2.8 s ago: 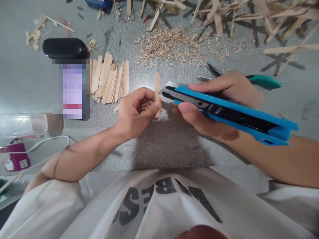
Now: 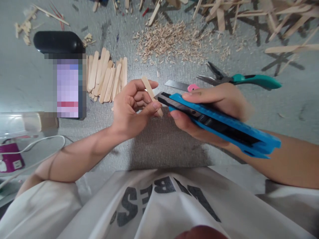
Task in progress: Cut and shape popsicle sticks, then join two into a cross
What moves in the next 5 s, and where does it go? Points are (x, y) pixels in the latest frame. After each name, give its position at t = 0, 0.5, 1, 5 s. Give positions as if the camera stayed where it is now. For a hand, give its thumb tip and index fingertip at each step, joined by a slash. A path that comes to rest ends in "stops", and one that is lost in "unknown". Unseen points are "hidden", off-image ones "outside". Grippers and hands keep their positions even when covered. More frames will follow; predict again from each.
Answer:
blue utility knife: (217, 123) (222, 109) (211, 119) (211, 117)
left hand: (169, 100)/(154, 87) (163, 98)/(153, 83) (163, 97)/(152, 83) (161, 98)/(153, 78)
right hand: (167, 110)/(168, 104) (167, 112)/(181, 94) (167, 112)/(168, 103) (164, 112)/(171, 100)

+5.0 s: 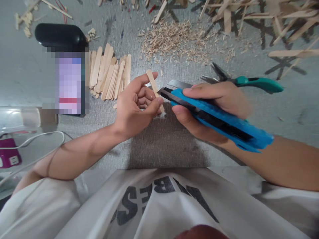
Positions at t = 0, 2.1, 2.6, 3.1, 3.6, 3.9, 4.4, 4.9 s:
blue utility knife: (215, 118) (224, 108) (227, 102) (225, 103) (223, 103) (219, 110) (220, 112) (221, 114)
right hand: (167, 112)/(175, 100) (170, 107)/(181, 92) (177, 98)/(184, 87) unknown

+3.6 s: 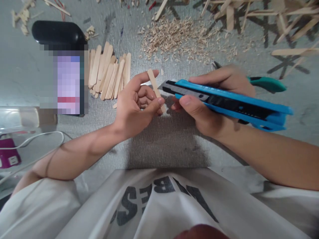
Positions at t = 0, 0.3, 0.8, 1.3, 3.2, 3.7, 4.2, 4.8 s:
blue utility knife: (225, 104) (222, 111) (222, 113) (223, 114) hidden hidden (228, 110) (230, 106)
left hand: (165, 97)/(157, 74) (166, 96)/(155, 73) (164, 99)/(157, 75) (163, 103)/(158, 76) (165, 99)/(158, 75) (167, 105)/(163, 77) (166, 102)/(160, 74) (168, 105)/(164, 77)
right hand: (176, 101)/(186, 84) (170, 109)/(180, 88) unknown

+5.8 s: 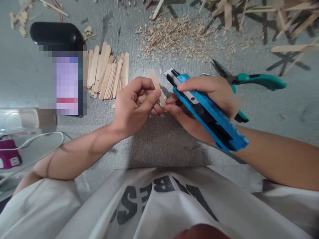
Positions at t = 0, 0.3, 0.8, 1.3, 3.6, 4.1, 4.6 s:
blue utility knife: (205, 111) (199, 109) (196, 108) (197, 107) hidden (175, 96) (169, 99)
wooden popsicle stick: (158, 90) (161, 88) (159, 91) (160, 88) hidden (155, 91) (151, 94)
left hand: (168, 87)/(155, 91) (167, 94)/(154, 91) (164, 92)/(151, 100) (166, 92)/(152, 96) (166, 120)/(166, 100) (159, 157)/(161, 148) unknown

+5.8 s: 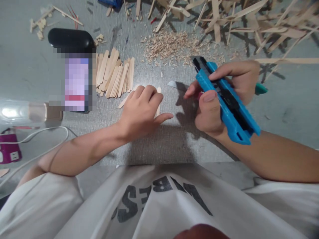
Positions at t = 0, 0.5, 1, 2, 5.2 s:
blue utility knife: (225, 100) (236, 115) (223, 119) (206, 125) hidden
wooden popsicle stick: (159, 101) (161, 100) (163, 101) (163, 101) (164, 94)
left hand: (168, 113)/(159, 104) (165, 112)/(158, 90) (168, 111)/(161, 90) (166, 109)/(161, 93) (180, 103)/(164, 109)
right hand: (198, 99)/(203, 86) (189, 98)/(184, 99) unknown

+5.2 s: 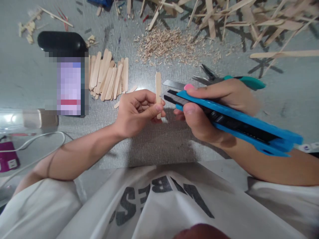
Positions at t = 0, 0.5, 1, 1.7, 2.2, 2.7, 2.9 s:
blue utility knife: hidden hidden (223, 125) (230, 109) (227, 110) (224, 110) (223, 110)

